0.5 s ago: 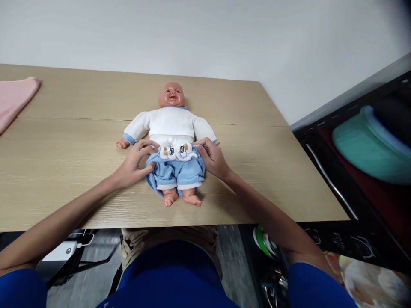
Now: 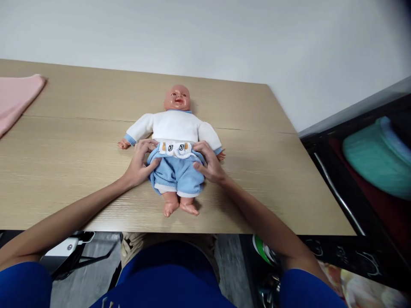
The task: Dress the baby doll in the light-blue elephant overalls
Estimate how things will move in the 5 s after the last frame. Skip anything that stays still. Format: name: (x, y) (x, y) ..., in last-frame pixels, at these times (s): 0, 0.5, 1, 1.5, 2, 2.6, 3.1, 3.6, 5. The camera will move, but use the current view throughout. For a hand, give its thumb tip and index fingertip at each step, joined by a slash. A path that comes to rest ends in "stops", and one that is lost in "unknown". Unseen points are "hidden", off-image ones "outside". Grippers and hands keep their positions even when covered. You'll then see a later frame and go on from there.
baby doll: (175, 134) (174, 128) (176, 129) (172, 127) (169, 114) (169, 114) (169, 114) (169, 114) (172, 129)
light-blue elephant overalls: (177, 170) (173, 163) (176, 162) (179, 162) (173, 158) (174, 158) (177, 159) (178, 158) (172, 157)
left hand: (161, 158)/(156, 154) (160, 137)/(157, 140) (161, 143)/(156, 145) (153, 140)/(152, 143) (152, 138)/(151, 141) (153, 128)/(151, 133) (151, 130)/(151, 138) (151, 130)/(151, 136) (146, 129)/(147, 134)
right hand: (190, 161)/(192, 154) (187, 145)/(192, 142) (194, 148)/(195, 148) (198, 143)/(193, 146) (189, 140)/(193, 143) (193, 136)/(194, 141) (198, 139)/(195, 140) (199, 139)/(200, 143) (146, 120)/(139, 117)

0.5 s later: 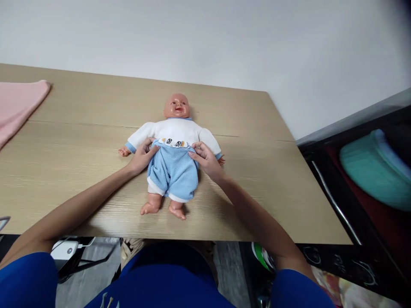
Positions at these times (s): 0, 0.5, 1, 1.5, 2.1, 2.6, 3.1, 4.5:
baby doll: (175, 134) (177, 136) (173, 134) (171, 124) (171, 124) (171, 124) (171, 124) (173, 137)
left hand: (162, 145)/(158, 146) (162, 151)/(157, 151) (155, 148)/(154, 149) (154, 146)/(152, 148) (155, 136)/(152, 140) (153, 138)/(153, 144) (153, 138)/(152, 143) (148, 137)/(149, 141)
right hand: (188, 153)/(193, 149) (194, 156)/(196, 155) (199, 150)/(193, 152) (190, 148)/(193, 150) (193, 144)/(194, 148) (198, 146)/(195, 146) (200, 147)/(200, 149) (148, 127)/(142, 125)

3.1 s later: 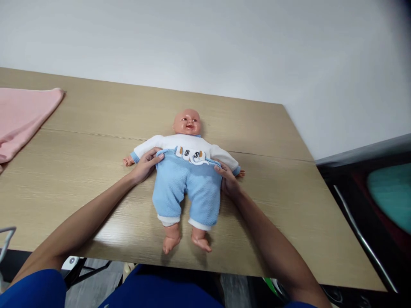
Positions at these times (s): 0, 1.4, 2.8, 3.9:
baby doll: (187, 146) (185, 156) stops
light-blue elephant overalls: (188, 184) (185, 185) stops
left hand: (164, 155)/(162, 158) (159, 154)/(159, 157) (144, 147)/(145, 150) (155, 136)/(153, 138)
right hand: (212, 166)/(211, 166) (158, 142)/(152, 139) (165, 154)/(168, 152) (170, 155)/(171, 141)

